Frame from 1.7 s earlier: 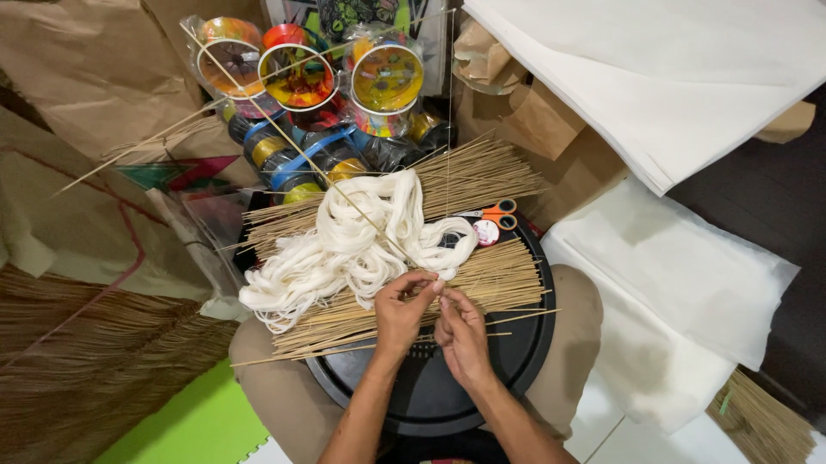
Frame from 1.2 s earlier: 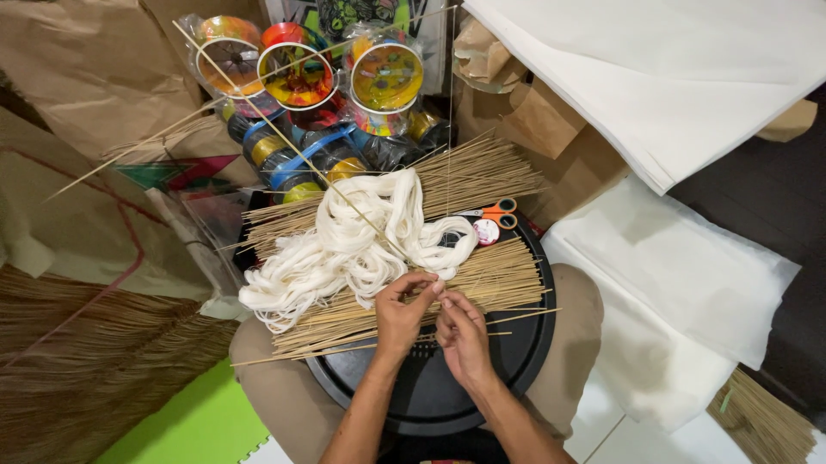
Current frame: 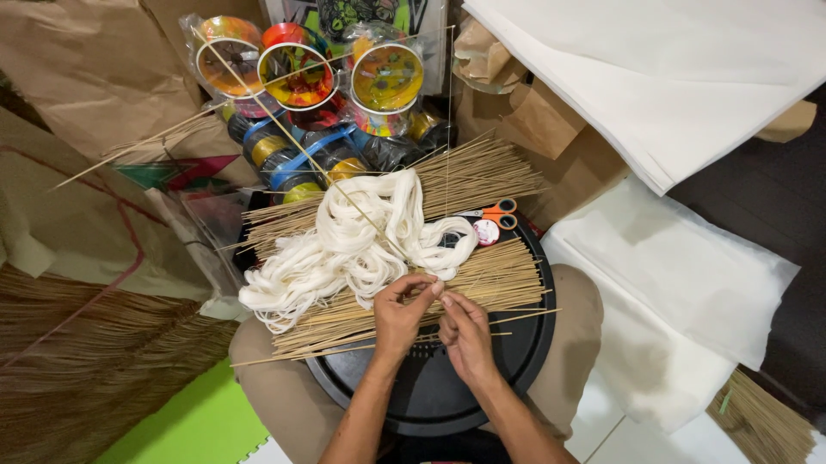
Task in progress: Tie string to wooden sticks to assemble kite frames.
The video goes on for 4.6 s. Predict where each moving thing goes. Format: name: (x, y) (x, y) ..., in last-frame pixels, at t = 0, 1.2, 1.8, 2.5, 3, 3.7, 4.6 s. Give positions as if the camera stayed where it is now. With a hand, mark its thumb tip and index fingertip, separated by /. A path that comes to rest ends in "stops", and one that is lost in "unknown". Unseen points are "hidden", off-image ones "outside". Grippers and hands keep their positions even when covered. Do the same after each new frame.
cross-shaped stick kite frame with string: (249, 94) (277, 73) (267, 69) (232, 79) (214, 89) (214, 110) (204, 109)

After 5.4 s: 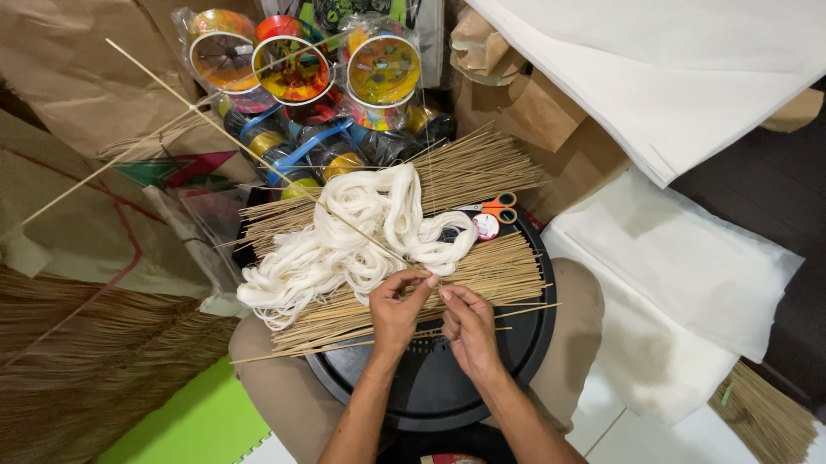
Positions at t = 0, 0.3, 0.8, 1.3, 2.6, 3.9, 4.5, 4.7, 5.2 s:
cross-shaped stick kite frame with string: (194, 108) (207, 107) (233, 84) (232, 80) (236, 87) (254, 83) (220, 77) (220, 87) (236, 54)

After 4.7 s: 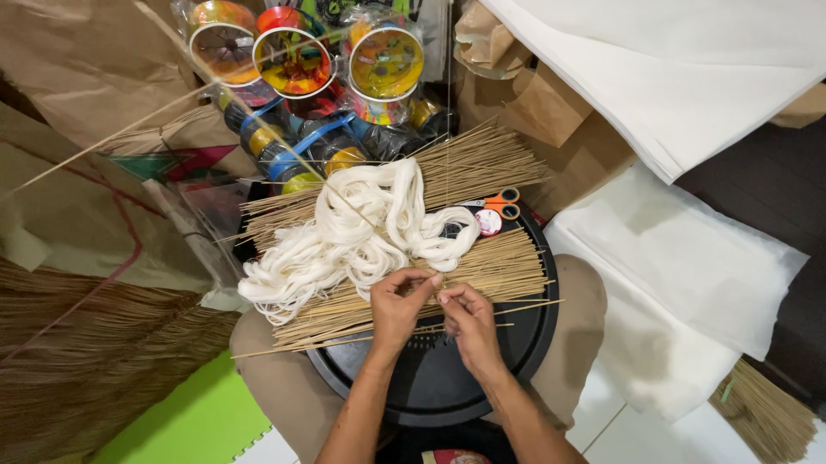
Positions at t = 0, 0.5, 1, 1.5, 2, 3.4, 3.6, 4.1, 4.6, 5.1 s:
cross-shaped stick kite frame with string: (219, 80) (236, 47) (217, 83) (180, 75) (242, 64) (149, 83) (199, 90) (164, 81) (237, 51) (234, 82)

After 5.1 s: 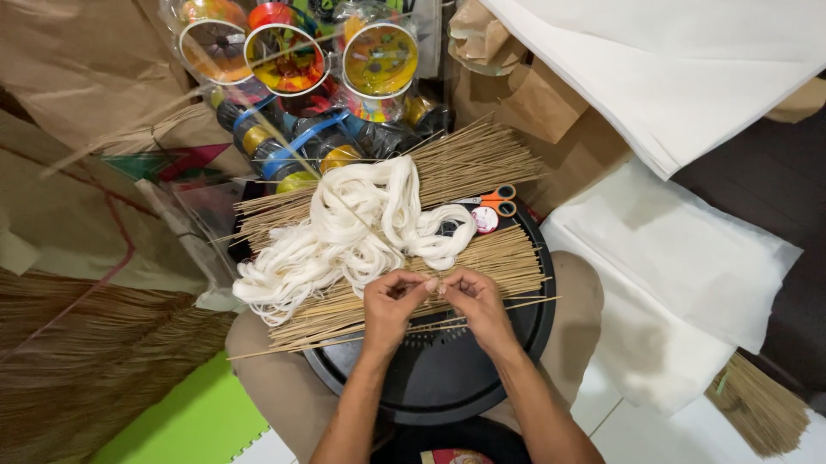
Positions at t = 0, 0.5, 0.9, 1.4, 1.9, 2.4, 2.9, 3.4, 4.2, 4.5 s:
cross-shaped stick kite frame with string: (226, 77) (162, 65) (236, 57) (259, 69) (179, 68) (148, 100) (230, 74) (216, 88) (245, 89) (185, 67)

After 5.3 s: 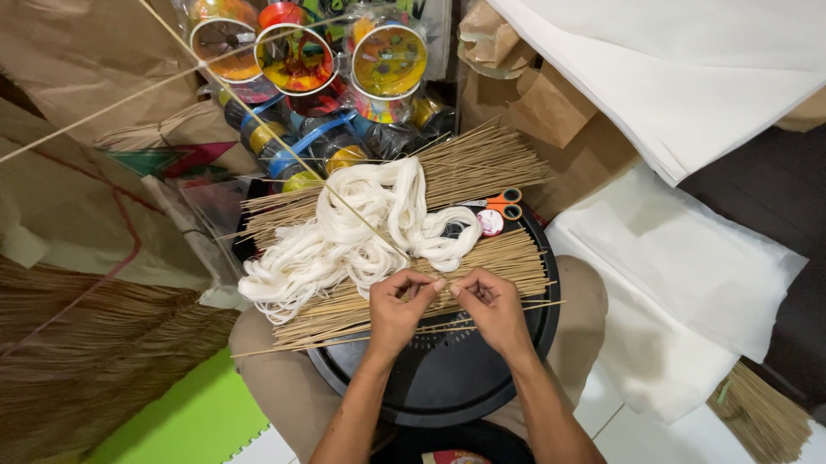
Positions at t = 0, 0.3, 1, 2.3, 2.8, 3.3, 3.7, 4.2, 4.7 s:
cross-shaped stick kite frame with string: (203, 63) (162, 84) (178, 90) (138, 127) (153, 121) (221, 70) (264, 32) (281, 30) (276, 51)
left hand: (446, 286)/(437, 282) (445, 281)/(437, 279) (445, 281)/(433, 281) (445, 280)/(438, 275) (445, 284)/(440, 281) (446, 290)/(439, 284) (442, 305)/(445, 292) (393, 280)/(401, 278) (326, 247)/(337, 238)
right hand: (453, 290)/(451, 287) (451, 299)/(448, 296) (451, 288)/(448, 283) (430, 299)/(429, 306) (433, 307)/(436, 303) (446, 297)/(444, 289) (450, 292)/(450, 288) stops

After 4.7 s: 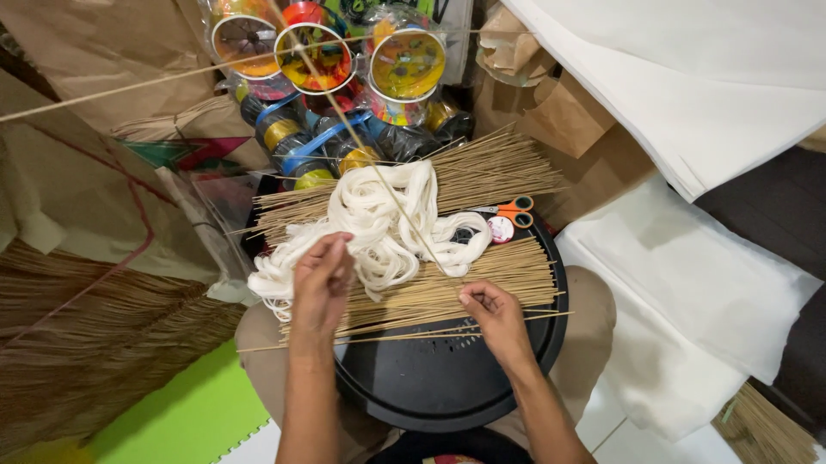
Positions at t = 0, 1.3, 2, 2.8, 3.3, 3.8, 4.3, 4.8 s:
cross-shaped stick kite frame with string: (298, 48) (347, 21) (351, 95) (418, 145) (432, 144) (425, 160) (425, 175) (399, 194)
left hand: (339, 243)/(349, 235) (468, 322)/(463, 279) (445, 310)/(450, 315) (451, 331)/(453, 333) (445, 335)/(448, 330) (417, 316)/(423, 300) (394, 298)/(403, 281) (385, 290)/(394, 275)
right hand: (460, 297)/(459, 291) (464, 306)/(462, 302) (456, 339)/(453, 323) (429, 282)/(421, 285) (435, 282)/(430, 289) (434, 294)/(430, 299) (431, 293)/(437, 254) (424, 291)/(418, 287)

